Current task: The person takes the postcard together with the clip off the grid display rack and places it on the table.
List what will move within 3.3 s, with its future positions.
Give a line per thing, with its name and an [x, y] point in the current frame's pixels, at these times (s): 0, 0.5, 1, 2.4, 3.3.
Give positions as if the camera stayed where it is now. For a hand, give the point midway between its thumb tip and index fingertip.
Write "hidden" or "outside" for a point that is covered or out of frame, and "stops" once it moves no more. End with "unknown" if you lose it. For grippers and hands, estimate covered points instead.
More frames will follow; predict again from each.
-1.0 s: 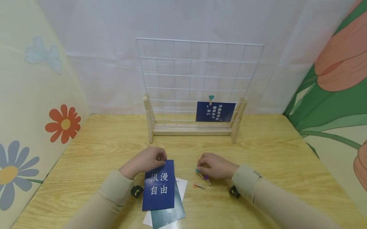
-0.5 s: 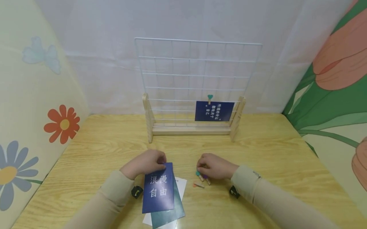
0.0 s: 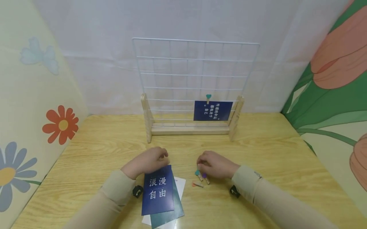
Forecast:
left hand: [162, 160] [173, 138] [181, 129] [193, 116] [196, 115]
right hand: [191, 166] [195, 139] [199, 130] [203, 111] [202, 99]

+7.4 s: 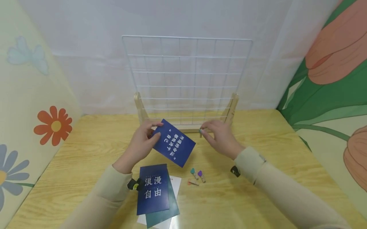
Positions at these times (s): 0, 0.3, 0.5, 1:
navy postcard with three lines of small white text: [174, 143] [167, 154] [163, 162] [163, 175]
wooden clip with teal heart: [201, 132] [198, 147] [195, 157] [195, 166]
left hand: [155, 129] [151, 138] [149, 144] [151, 155]
right hand: [194, 131] [191, 146] [189, 157] [189, 166]

